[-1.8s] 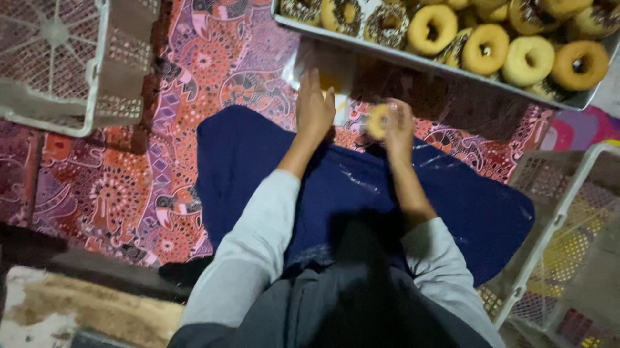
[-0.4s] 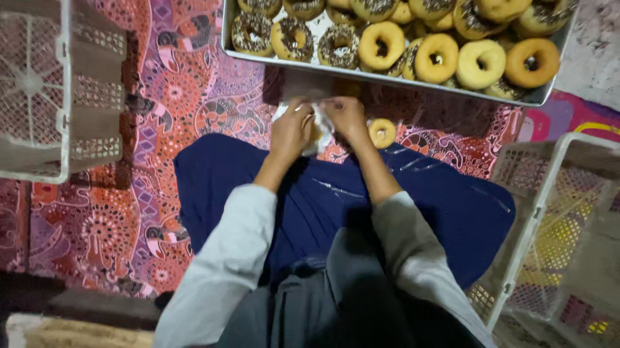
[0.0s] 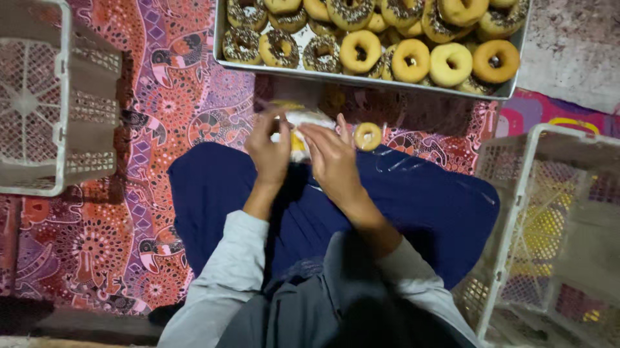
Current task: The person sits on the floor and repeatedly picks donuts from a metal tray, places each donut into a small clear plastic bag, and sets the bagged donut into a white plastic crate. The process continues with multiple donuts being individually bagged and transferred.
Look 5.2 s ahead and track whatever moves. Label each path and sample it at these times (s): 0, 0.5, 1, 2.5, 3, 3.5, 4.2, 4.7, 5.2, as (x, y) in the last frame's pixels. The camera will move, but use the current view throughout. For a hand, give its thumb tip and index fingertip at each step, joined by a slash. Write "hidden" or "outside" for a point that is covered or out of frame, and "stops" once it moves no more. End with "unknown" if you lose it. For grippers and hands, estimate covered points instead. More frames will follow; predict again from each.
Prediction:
chocolate sprinkle donut: (350, 11) (342, 6) (345, 39) (216, 207) (210, 203) (235, 221) (201, 187) (286, 177) (367, 132)
clear bag with yellow logo: (294, 118) (254, 88) (222, 71) (213, 204) (204, 195) (232, 213) (197, 187) (285, 178) (367, 132)
left hand: (284, 118)/(282, 104) (232, 76)/(223, 69) (186, 73)/(208, 55) (198, 198)/(205, 190) (178, 206)/(177, 192) (203, 204)/(211, 200) (171, 211)/(178, 215) (269, 197)/(263, 194) (301, 119)/(302, 115)
right hand: (305, 132)/(300, 115) (350, 14)/outside (344, 43)/outside (205, 216)/(187, 205) (242, 199)/(234, 169) (235, 196)/(226, 193) (208, 178)/(217, 180) (286, 161)/(292, 140) (372, 108)/(384, 108)

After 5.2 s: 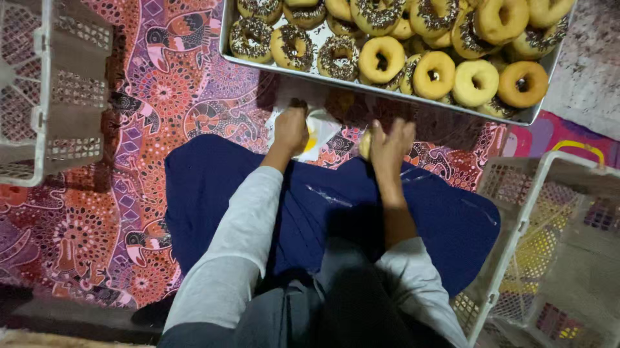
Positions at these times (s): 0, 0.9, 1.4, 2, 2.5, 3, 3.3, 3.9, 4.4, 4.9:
chocolate sprinkle donut: (378, 13) (378, 13) (378, 13) (329, 64) (233, 164) (217, 160) (191, 184) (200, 240) (208, 236) (209, 235)
clear bag with yellow logo: (368, 145) (361, 159) stops
clear bag with yellow logo: (306, 133) (288, 159) (267, 130) (195, 96) (210, 122) (206, 146) (199, 175) (206, 222) (211, 219) (214, 229)
left hand: (300, 124)/(302, 119) (265, 138)/(251, 115) (233, 115)/(226, 105) (155, 85)/(183, 75) (168, 121)/(194, 76) (188, 146)/(212, 113) (251, 229)/(218, 198) (195, 202)/(201, 192) (177, 220)/(176, 205) (165, 230)/(186, 197)
right hand: (376, 123)/(389, 124) (301, 166)/(305, 144) (308, 123)/(318, 116) (315, 80)/(355, 29) (237, 173)/(250, 131) (216, 181)/(213, 146) (225, 193)/(219, 147) (197, 225)/(194, 214) (244, 202)/(236, 183) (221, 241)/(217, 209)

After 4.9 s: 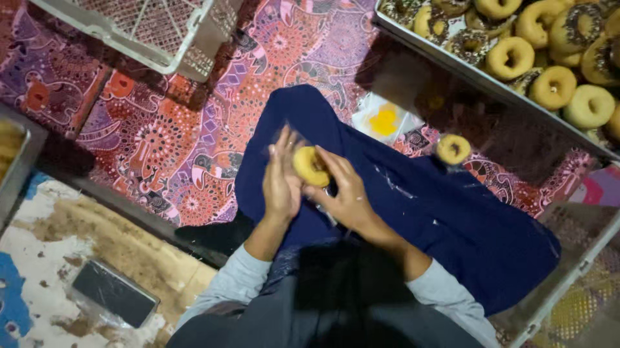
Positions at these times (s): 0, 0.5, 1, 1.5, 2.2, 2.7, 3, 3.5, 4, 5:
chocolate sprinkle donut: (312, 165) (313, 169) (322, 166) (466, 151) (522, 169) hidden hidden hidden hidden hidden
chocolate sprinkle donut: (510, 58) (510, 58) (510, 58) (510, 58) (510, 58) (510, 58) (510, 58) (510, 58) (510, 58) (485, 90)
clear bag with yellow logo: (310, 165) (312, 163) (312, 167) (459, 152) (496, 169) hidden hidden hidden hidden hidden
clear bag with yellow logo: hidden hidden hidden hidden hidden (385, 121) (406, 121) (463, 119) (467, 90) (383, 37)
white plastic crate: (581, 285) (581, 285) (581, 285) (581, 285) (581, 285) outside outside outside stops
left hand: (271, 150)/(288, 131) (287, 143)/(299, 141) (295, 167)/(295, 175) (453, 131)/(440, 130) (433, 146)/(439, 134) (391, 101)/(390, 98) (408, 109)/(411, 104) (460, 143)/(482, 132) (458, 120)/(476, 106) (362, 19)/(387, 18)
right hand: (314, 178)/(324, 146) (330, 142)/(315, 134) (331, 158)/(337, 165) (471, 147)/(481, 148) (512, 171)/(502, 160) outside (520, 331)/(531, 328) (468, 127)/(467, 115) (462, 135)/(466, 118) (484, 110)/(504, 71)

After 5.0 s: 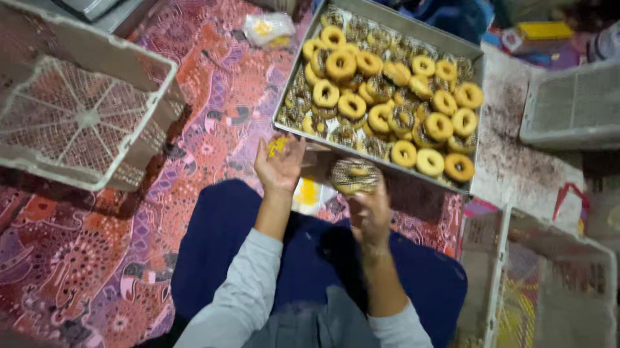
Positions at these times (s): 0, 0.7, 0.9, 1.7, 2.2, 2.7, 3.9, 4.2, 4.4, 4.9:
chocolate sprinkle donut: (355, 176) (293, 180) (254, 209) (235, 231) (249, 250) (247, 246) (341, 214) (356, 209) stops
clear bag with yellow logo: (279, 151) (288, 173) (255, 206) (238, 221) (247, 242) (244, 247) (340, 214) (355, 209) stops
left hand: (260, 141)/(278, 139) (310, 227)/(307, 197) (257, 208)/(260, 202) (218, 217)/(223, 211) (215, 229)/(231, 229) (227, 243)/(225, 253) (306, 191)/(305, 193) (314, 193)/(315, 191) (325, 181)/(315, 166) (322, 186)/(319, 182)
right hand: (351, 192)/(360, 163) (303, 202)/(310, 175) (279, 212)/(279, 200) (277, 189)/(271, 175) (259, 230)/(250, 228) (268, 244)/(270, 243) (340, 193)/(345, 192) (331, 191)/(342, 201) (334, 179)/(333, 181) (334, 193)/(334, 187)

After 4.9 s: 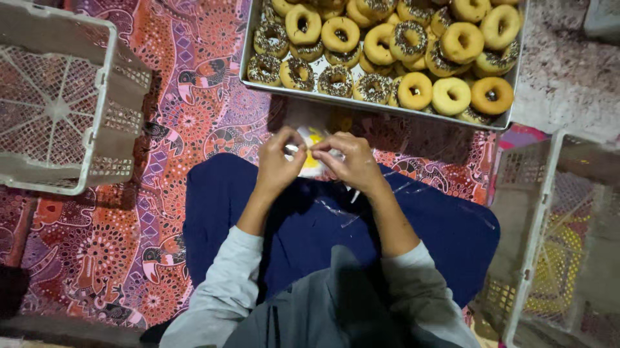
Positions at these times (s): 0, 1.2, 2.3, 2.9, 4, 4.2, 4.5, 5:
chocolate sprinkle donut: (409, 41) (351, 96) (246, 198) (208, 234) (201, 201) (236, 202) (335, 151) (361, 144)
clear bag with yellow logo: (310, 147) (257, 86) (248, 191) (224, 224) (208, 197) (239, 200) (336, 152) hidden
clear bag with yellow logo: hidden hidden hidden hidden hidden hidden (306, 148) (315, 140)
left hand: (302, 142)/(299, 138) (230, 79)/(252, 68) (255, 200)/(253, 190) (216, 208)/(218, 197) (192, 219)/(199, 224) (223, 209)/(222, 218) (308, 150)/(301, 146) (314, 140)/(315, 132)
right hand: (317, 149)/(317, 141) (348, 118)/(365, 79) (266, 197)/(261, 180) (220, 218)/(204, 205) (241, 198)/(244, 196) (264, 200)/(265, 199) (343, 143)/(345, 136) (329, 130)/(340, 129)

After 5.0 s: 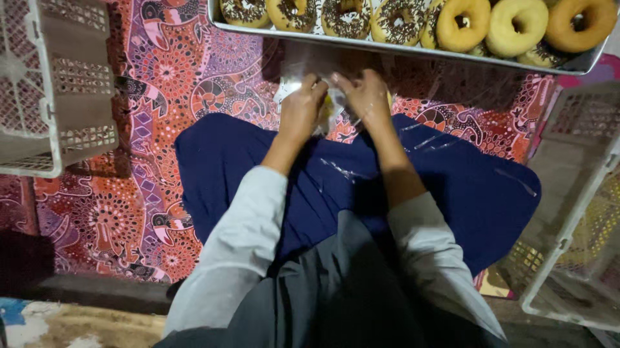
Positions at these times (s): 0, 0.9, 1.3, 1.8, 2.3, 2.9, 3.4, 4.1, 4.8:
chocolate sprinkle donut: (463, 23) (463, 23) (463, 23) (463, 23) (453, 30) (318, 144) (318, 119) (267, 166) (204, 229)
clear bag with yellow logo: (322, 100) (357, 84) (384, 79) (333, 78) (293, 91) (295, 105) (300, 94) (247, 174) (202, 226)
left hand: (320, 101)/(321, 89) (333, 127)/(340, 88) (297, 76)/(288, 62) (309, 93)/(334, 62) (293, 72)/(279, 39) (252, 79)/(275, 60) (335, 169)/(283, 123) (302, 200)/(280, 181) (178, 208)/(186, 195)
right hand: (339, 86)/(353, 83) (344, 117)/(345, 86) (424, 52)/(419, 48) (344, 124)/(340, 96) (431, 35)/(480, 22) (319, 168)/(348, 126) (324, 145)/(344, 112) (291, 175)/(280, 153) (201, 220)/(185, 205)

